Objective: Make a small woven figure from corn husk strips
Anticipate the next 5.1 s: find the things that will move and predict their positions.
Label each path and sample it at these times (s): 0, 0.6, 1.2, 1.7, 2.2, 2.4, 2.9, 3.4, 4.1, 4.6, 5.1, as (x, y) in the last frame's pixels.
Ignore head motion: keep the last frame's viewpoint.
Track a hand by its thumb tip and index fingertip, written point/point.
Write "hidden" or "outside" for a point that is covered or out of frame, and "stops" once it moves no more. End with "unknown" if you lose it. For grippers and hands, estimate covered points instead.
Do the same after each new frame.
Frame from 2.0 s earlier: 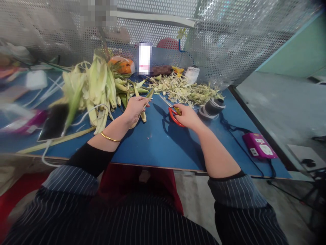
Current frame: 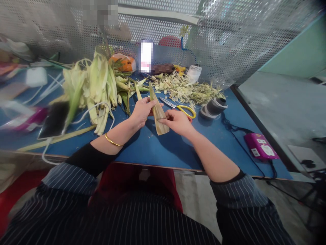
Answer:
pale green corn husk: (158, 113) (164, 94) (168, 94) (167, 96) (167, 96) (167, 96) (167, 95) (161, 99) (163, 104) (158, 112) (154, 102)
thin corn husk strip: hidden hidden hidden hidden hidden hidden (174, 108) (168, 111) (190, 94) (222, 70) (170, 108)
left hand: (157, 101)/(157, 102) (165, 111)/(164, 109) (168, 110)/(165, 110) (169, 109)/(168, 111) (169, 108)/(168, 111) (169, 107)/(168, 109) (163, 110)/(160, 111) (163, 106)/(162, 107) (165, 110)/(163, 112) (164, 112)/(161, 113) (160, 103)/(156, 105)
right hand: (161, 118)/(167, 121) (167, 111)/(171, 113) (167, 110)/(171, 113) (166, 111)/(169, 113) (167, 111)/(170, 114) (169, 109)/(171, 113) (173, 107)/(174, 111) (169, 114)/(170, 116) (193, 94)/(186, 99) (206, 93)/(195, 95) (174, 117)/(175, 122)

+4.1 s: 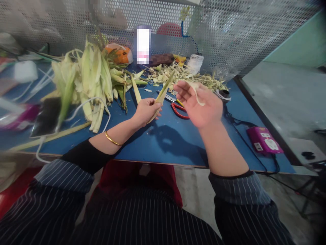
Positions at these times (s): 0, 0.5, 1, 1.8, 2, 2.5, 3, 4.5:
pale green corn husk: (160, 97) (156, 106) (152, 96) (164, 92) stops
thin corn husk strip: (190, 84) (228, 53) (168, 102) (171, 117) stops
left hand: (163, 104)/(161, 106) (162, 106)/(159, 108) (157, 97)/(153, 99) (165, 102)/(163, 104) (165, 103)/(164, 105) (166, 105)/(165, 105) (167, 105)/(166, 105) (165, 103)/(162, 106)
right hand: (194, 85)/(185, 91) (209, 83)/(195, 86) (173, 112)/(175, 117) (163, 104)/(168, 109) (164, 104)/(168, 108) (165, 104)/(168, 107) stops

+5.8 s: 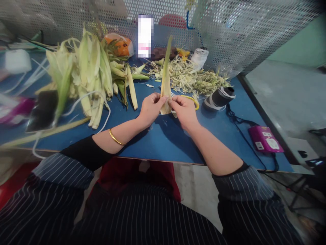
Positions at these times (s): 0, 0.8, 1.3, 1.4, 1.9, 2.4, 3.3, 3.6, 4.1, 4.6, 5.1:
pale green corn husk: (166, 84) (164, 81) (169, 82) (168, 84) (168, 88) (157, 85) (164, 87) (168, 89) (166, 85) stops
thin corn husk strip: hidden hidden (168, 98) (174, 98) (209, 71) (318, 44) (160, 87) stops
left hand: (166, 97)/(163, 103) (164, 98)/(160, 101) (160, 98)/(158, 102) (159, 99)/(157, 103) (159, 101)/(156, 105) (159, 99)/(155, 103) (171, 98)/(166, 106) (163, 83)/(162, 93) (171, 98)/(166, 103) (169, 99)/(166, 101) (167, 100)/(165, 101)
right hand: (169, 101)/(169, 105) (169, 100)/(170, 104) (172, 97)/(171, 103) (176, 94)/(174, 101) (218, 75)/(203, 82) (274, 58)/(263, 63) (161, 107)/(167, 104) (163, 106)/(169, 105) (167, 103)/(172, 104) (170, 99)/(171, 102) (170, 102)/(171, 103)

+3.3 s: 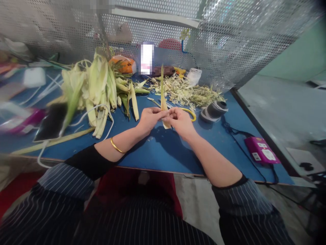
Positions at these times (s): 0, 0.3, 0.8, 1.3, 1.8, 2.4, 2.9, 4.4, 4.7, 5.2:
pale green corn husk: (164, 102) (167, 104) (165, 100) (166, 101) (166, 100) (167, 101) (169, 102) (171, 98) (164, 99) (165, 103)
left hand: (170, 111)/(166, 118) (163, 99)/(162, 107) (170, 111)/(165, 115) (169, 112)/(166, 114) (167, 113)/(165, 114) (168, 114)/(166, 115) (168, 115)/(166, 117) (164, 116)/(164, 115) (168, 110)/(166, 111) (168, 109)/(165, 113)
right hand: (161, 119)/(167, 116) (163, 118)/(168, 118) (166, 116)/(171, 116) (169, 113)/(170, 115) (169, 114)/(170, 116) (168, 114)/(171, 116) (169, 112)/(171, 117) (173, 109)/(174, 114) (167, 111)/(171, 118) (173, 112)/(176, 116)

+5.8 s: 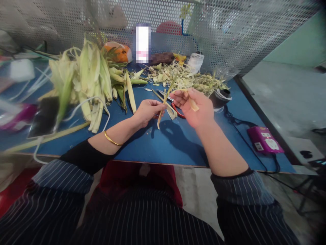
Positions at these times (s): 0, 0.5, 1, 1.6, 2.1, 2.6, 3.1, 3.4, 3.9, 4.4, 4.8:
pale green corn husk: (164, 104) (165, 110) (161, 107) (160, 98) (155, 95) (154, 96) (152, 100) (140, 97) (148, 103) (151, 102) (148, 102)
thin corn husk strip: (159, 98) (159, 98) (159, 98) (159, 98) (159, 98) (159, 98) (159, 98) (159, 98) (170, 92) (152, 106) hidden
thin corn husk strip: (186, 97) (199, 85) (253, 46) (159, 95) (153, 91) (152, 92) hidden hidden hidden hidden hidden
left hand: (169, 106)/(165, 109) (170, 111)/(167, 114) (165, 106)/(163, 108) (164, 101)/(161, 103) (157, 94)/(154, 97) (158, 94)/(156, 97) (152, 91)/(156, 96) (139, 84)/(142, 91) (152, 95)/(155, 97) (152, 94)/(156, 94) (149, 89)/(150, 93)
right hand: (188, 87)/(187, 98) (209, 78)/(197, 85) (233, 72)/(228, 77) (160, 106)/(166, 113) (160, 110)/(160, 113) (163, 110)/(164, 116) (157, 116)/(156, 120) (162, 119)/(166, 122) (178, 103)/(177, 107) (158, 117)/(160, 119) (167, 116)/(172, 111)

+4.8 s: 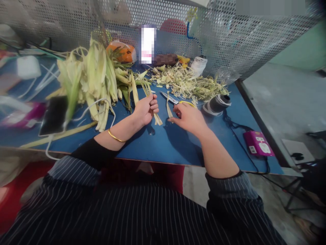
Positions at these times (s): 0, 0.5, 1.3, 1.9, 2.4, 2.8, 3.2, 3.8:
pale green corn husk: (152, 105) (152, 107) (155, 109) (152, 108) (152, 106) (154, 107) (160, 105) (159, 106)
thin corn husk strip: (169, 109) (172, 108) (159, 117) hidden hidden hidden hidden hidden
left hand: (154, 93)/(155, 97) (155, 96)/(159, 98) (157, 97)/(159, 98) (154, 95)/(156, 97) (154, 91)/(155, 96) (156, 91)/(157, 100) (163, 96)/(167, 101) (162, 100)/(164, 101)
right hand: (170, 118)/(175, 114) (174, 122)/(173, 120) (162, 120)/(164, 120) (162, 117)/(163, 119) (157, 120)/(156, 123) (155, 122)/(156, 126) (157, 116)/(161, 122) (161, 119)/(169, 120)

